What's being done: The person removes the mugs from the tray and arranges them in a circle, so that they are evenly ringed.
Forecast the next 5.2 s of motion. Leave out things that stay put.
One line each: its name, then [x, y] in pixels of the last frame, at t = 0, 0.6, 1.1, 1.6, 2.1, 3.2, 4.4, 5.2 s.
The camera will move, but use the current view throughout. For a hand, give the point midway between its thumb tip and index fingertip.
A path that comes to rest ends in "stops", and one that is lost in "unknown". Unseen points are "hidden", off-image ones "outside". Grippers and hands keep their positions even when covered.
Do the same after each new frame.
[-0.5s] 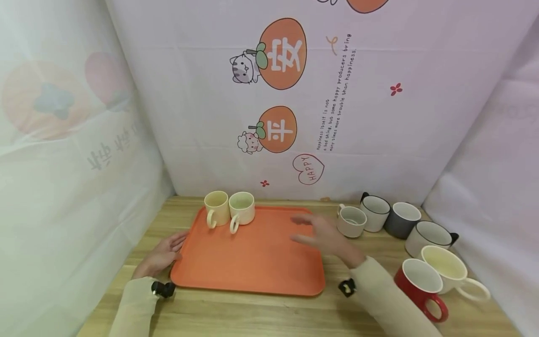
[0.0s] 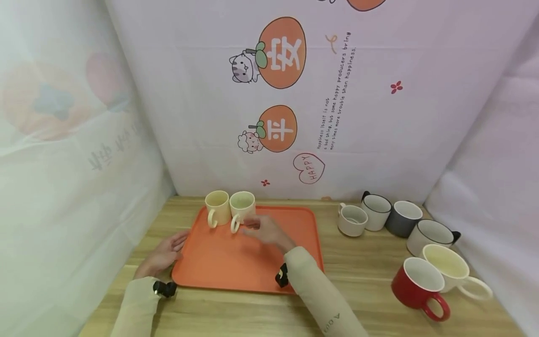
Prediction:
cream mug with pale green interior: [243, 207] [242, 209] [251, 226] [295, 238] [347, 254] [378, 266] stops
right hand: [246, 225] [239, 228] [260, 233] [297, 255] [346, 275] [369, 281] [335, 259] [231, 226]

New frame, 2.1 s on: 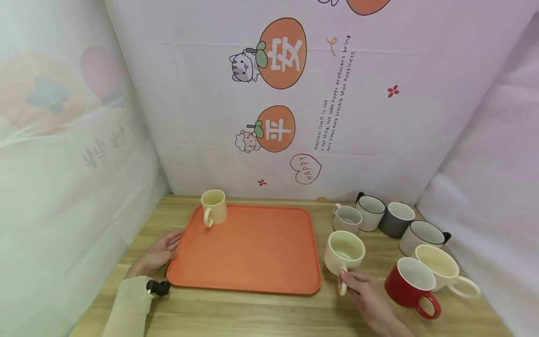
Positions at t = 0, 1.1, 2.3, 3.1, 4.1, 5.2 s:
cream mug with pale green interior: [344, 254] [373, 265] stops
small pale yellow mug: [214, 206] [214, 206] [214, 206] [214, 206] [212, 210] [290, 223]
right hand: [342, 275] [364, 280] [332, 259] [228, 225] [210, 227] [282, 233]

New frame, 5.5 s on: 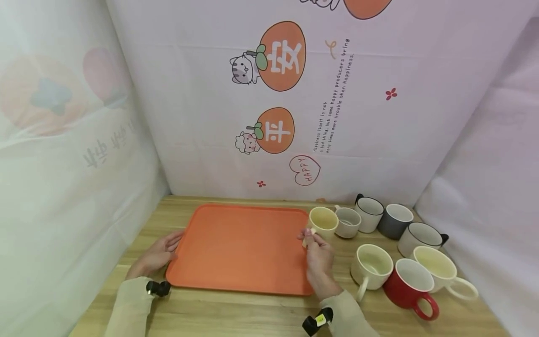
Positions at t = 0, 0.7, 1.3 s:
small pale yellow mug: [322, 225] [347, 235] hidden
right hand: [309, 230] [328, 234] unknown

